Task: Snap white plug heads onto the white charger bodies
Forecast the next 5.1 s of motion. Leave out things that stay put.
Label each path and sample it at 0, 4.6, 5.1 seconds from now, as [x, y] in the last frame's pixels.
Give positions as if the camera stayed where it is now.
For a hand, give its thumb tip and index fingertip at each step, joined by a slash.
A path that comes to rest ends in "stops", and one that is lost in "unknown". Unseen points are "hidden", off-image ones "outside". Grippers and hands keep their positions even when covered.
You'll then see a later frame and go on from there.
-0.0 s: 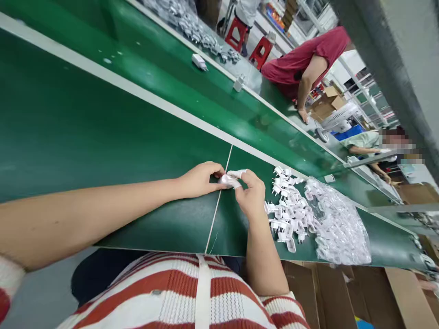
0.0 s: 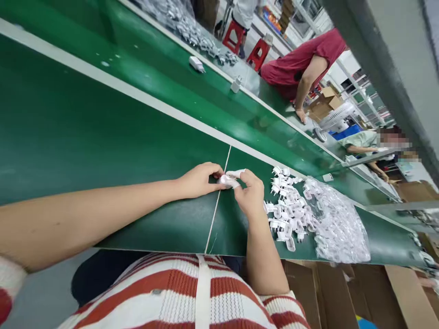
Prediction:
white charger body: [224, 181] [138, 65] [138, 65]
white two-pin plug head: [229, 179] [130, 48] [130, 48]
right hand: [234, 180]/[227, 176] [259, 224]/[268, 220] [271, 230]/[285, 229]

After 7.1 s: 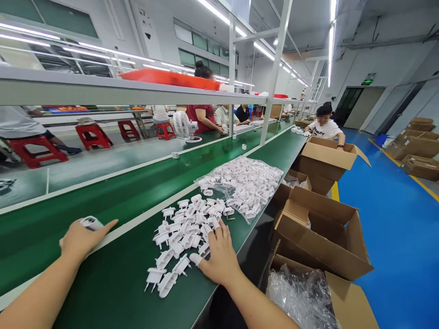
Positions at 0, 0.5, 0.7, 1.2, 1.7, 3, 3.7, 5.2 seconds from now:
white charger body: [107, 231] [77, 273] outside outside outside outside outside outside
white two-pin plug head: hidden hidden hidden [201, 252] [163, 273] outside outside outside
right hand: [195, 257]/[204, 238] [206, 253]/[209, 238] [206, 250]/[205, 243] [205, 251]/[202, 257] [140, 278]/[144, 256] outside outside outside/[88, 307]

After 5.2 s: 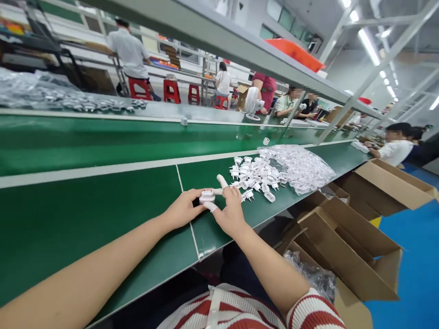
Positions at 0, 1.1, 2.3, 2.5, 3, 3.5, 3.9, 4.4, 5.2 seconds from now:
white charger body: [206, 198] [204, 196] [202, 187] [200, 188] [201, 184] [191, 179] [193, 178] [197, 181] [196, 181]
white two-pin plug head: [207, 194] [208, 190] [202, 174] [199, 175] [197, 174] [185, 169] [188, 168] [197, 174] [196, 176]
left hand: [211, 204]/[214, 194] [207, 199]/[200, 193] [199, 179]/[194, 186] [198, 179]/[193, 185] [196, 176]/[192, 179] [180, 177]/[191, 172] [186, 178]/[195, 176] [199, 180]/[201, 178] [200, 187]/[200, 179]
right hand: [211, 201]/[214, 185] [235, 214]/[232, 203] [232, 212]/[231, 206] [231, 212]/[230, 205] [233, 212]/[229, 206] [236, 211]/[231, 207] [238, 212]/[232, 207] stops

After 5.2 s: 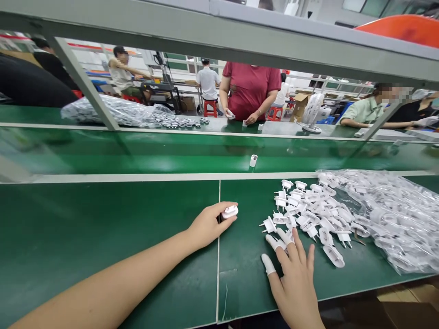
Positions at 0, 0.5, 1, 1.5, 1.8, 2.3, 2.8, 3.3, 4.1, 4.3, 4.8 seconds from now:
white charger body: [230, 213] [231, 212] [236, 212] [197, 161] [124, 169] stops
white two-pin plug head: [230, 209] [232, 208] [229, 203] [197, 157] [118, 166] stops
white charger body: [253, 161] [253, 161] [253, 161] [253, 161] [253, 161] [236, 183] [222, 218] [218, 212] [216, 219] [217, 223] [204, 210]
white two-pin plug head: hidden hidden hidden [284, 234] [284, 237] [284, 244] [243, 203] [232, 215] [237, 215] [237, 215] [231, 226]
left hand: [235, 217]/[237, 206] [236, 216]/[233, 206] [234, 207]/[232, 198] [199, 161]/[193, 156] [218, 159]/[201, 146] [235, 182]/[232, 178] [240, 230]/[237, 215] [237, 225]/[235, 218] [238, 225]/[238, 217] [239, 224]/[237, 218] [222, 218]/[229, 208]
right hand: [276, 266]/[271, 257] [274, 261]/[267, 246] [274, 261]/[268, 245] [285, 267]/[267, 254] [287, 266]/[271, 252] [281, 251]/[274, 239] [237, 202]/[243, 198] [234, 215]/[226, 209] [238, 217]/[233, 214] [238, 219]/[232, 213] [235, 221]/[238, 199]

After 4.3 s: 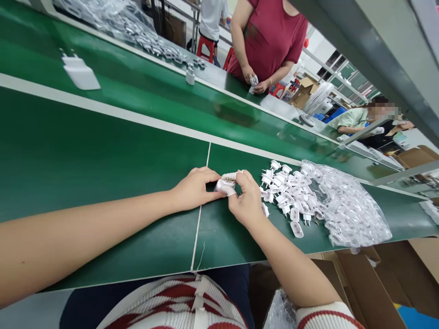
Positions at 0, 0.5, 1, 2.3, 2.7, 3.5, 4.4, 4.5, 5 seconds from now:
white charger body: [224, 187] [230, 162] [236, 162] [246, 170] [238, 179] [235, 172] [230, 177] stops
white two-pin plug head: [226, 184] [223, 192] [227, 198] [233, 198] [238, 180] [230, 167] [233, 173] [233, 172] [226, 167]
left hand: [229, 193]/[225, 187] [215, 183]/[227, 175] [214, 193]/[234, 183] [219, 199]/[234, 175] [221, 200]/[231, 181] [223, 179]/[226, 184] [223, 179]/[233, 189] [223, 178]/[232, 187] [218, 174]/[226, 177]
right hand: [229, 187]/[225, 181] [231, 189]/[236, 168] [228, 198]/[228, 171] [237, 194]/[236, 172] [237, 174]/[222, 188] [238, 180]/[233, 192] [228, 192]/[234, 177] [229, 192]/[234, 176] [246, 178]/[240, 173]

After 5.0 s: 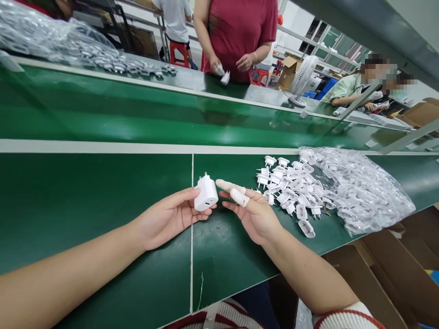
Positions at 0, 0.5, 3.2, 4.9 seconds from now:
white charger body: [206, 196] [180, 125] hidden hidden
white two-pin plug head: [205, 182] [173, 117] hidden hidden
left hand: [201, 190]/[212, 191] [176, 131]/[164, 127] [220, 221]/[219, 209] [208, 205]/[211, 215]
right hand: [230, 191]/[223, 185] [226, 197]/[227, 200] unknown

